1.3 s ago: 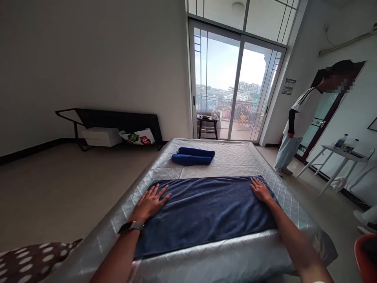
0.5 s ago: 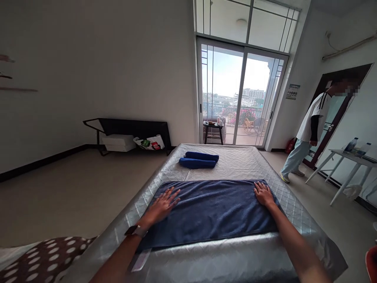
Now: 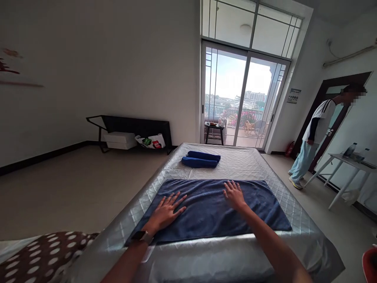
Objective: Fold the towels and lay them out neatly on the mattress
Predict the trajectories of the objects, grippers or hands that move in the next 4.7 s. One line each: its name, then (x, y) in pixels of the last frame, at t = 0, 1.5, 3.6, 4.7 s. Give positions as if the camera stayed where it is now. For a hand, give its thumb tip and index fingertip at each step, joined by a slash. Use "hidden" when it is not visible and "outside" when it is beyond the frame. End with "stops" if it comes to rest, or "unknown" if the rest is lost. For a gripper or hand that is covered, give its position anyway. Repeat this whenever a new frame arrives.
right hand: (224, 190)/(224, 182) (254, 201)/(251, 195) (261, 204)/(264, 195) (257, 183)/(255, 180)

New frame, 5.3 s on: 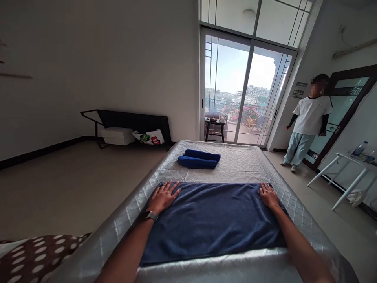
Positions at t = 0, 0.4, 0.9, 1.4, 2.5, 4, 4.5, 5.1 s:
right hand: (261, 189)/(261, 182) (256, 186)/(256, 180) (211, 195)/(212, 186) (248, 192)/(246, 187) (256, 190)/(257, 183) (246, 202)/(248, 192) (237, 217)/(239, 203) (282, 211)/(282, 205)

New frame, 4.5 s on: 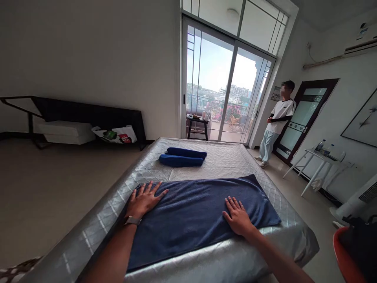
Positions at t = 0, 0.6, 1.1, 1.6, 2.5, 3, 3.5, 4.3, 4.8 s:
navy blue towel: (194, 215) (197, 216) (197, 215) (196, 216) (188, 211) (187, 214) (184, 219) (166, 225) (165, 227)
left hand: (165, 192)/(160, 182) (166, 191)/(159, 182) (165, 191)/(160, 183) (173, 188)/(170, 183) (277, 225)/(276, 224) (276, 219)/(276, 220) (245, 206)/(242, 214) (98, 265)/(99, 276) (97, 268)/(94, 278)
right hand: (225, 210)/(226, 197) (265, 200)/(264, 195) (276, 212)/(273, 208) (268, 195)/(266, 195) (250, 180)/(251, 180) (248, 179)/(252, 181) (244, 172)/(247, 175) (139, 183)/(140, 180) (142, 186)/(140, 186)

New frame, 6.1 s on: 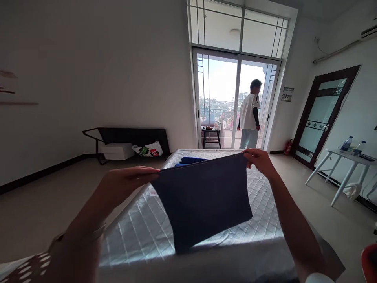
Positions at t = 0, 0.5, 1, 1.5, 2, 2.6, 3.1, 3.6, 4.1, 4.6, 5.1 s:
navy blue towel: (207, 198) (231, 212) (207, 219) (209, 214) (203, 213) (194, 230) (189, 254) (207, 171) (205, 201) (204, 205) (205, 206)
left hand: (159, 174)/(157, 172) (175, 212)/(179, 206) (169, 238)/(171, 232) (165, 241)/(169, 238) (157, 230)/(162, 220) (141, 203)/(143, 198) (150, 188)/(150, 184) (169, 164)/(168, 162) (175, 221)/(176, 221) (169, 228)/(172, 227) (166, 234)/(172, 231)
right hand: (243, 154)/(242, 155) (270, 153)/(267, 150) (204, 175)/(203, 180) (243, 257)/(237, 244) (255, 227)/(243, 221) (266, 205)/(261, 199) (265, 192)/(260, 188) (248, 160)/(246, 161) (240, 217)/(237, 219) (240, 225)/(238, 228) (228, 207)/(229, 198)

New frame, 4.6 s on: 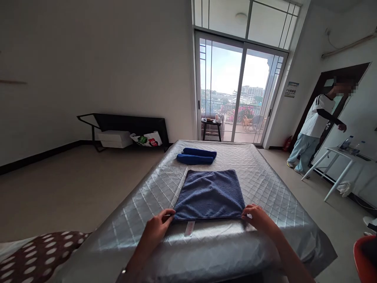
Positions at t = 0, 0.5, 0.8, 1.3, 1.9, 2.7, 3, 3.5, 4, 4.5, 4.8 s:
left hand: (174, 215)/(176, 214) (170, 220)/(176, 218) (192, 206)/(195, 202) (211, 204)/(208, 192) (190, 215)/(186, 201) (194, 217)/(191, 204) (186, 217)/(180, 203) (216, 190)/(214, 182) (192, 188)/(189, 181) (191, 189)/(184, 181) (195, 190)/(195, 180)
right hand: (242, 214)/(240, 217) (230, 198)/(231, 190) (230, 199)/(231, 190) (230, 199)/(232, 190) (230, 200)/(232, 191) (227, 189)/(230, 182) (226, 189)/(229, 181) (226, 189)/(230, 181) (226, 181)/(228, 175) (225, 179)/(228, 173) (225, 178)/(228, 172)

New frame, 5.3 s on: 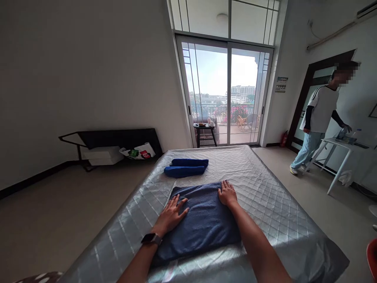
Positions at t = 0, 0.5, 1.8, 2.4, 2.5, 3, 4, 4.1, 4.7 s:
left hand: (187, 208)/(187, 198) (188, 207)/(186, 196) (189, 194)/(182, 187) (190, 192)/(182, 185) (198, 189)/(193, 182) (198, 192)/(195, 185) (215, 189)/(212, 184) (212, 190)/(211, 184) (196, 186)/(191, 182)

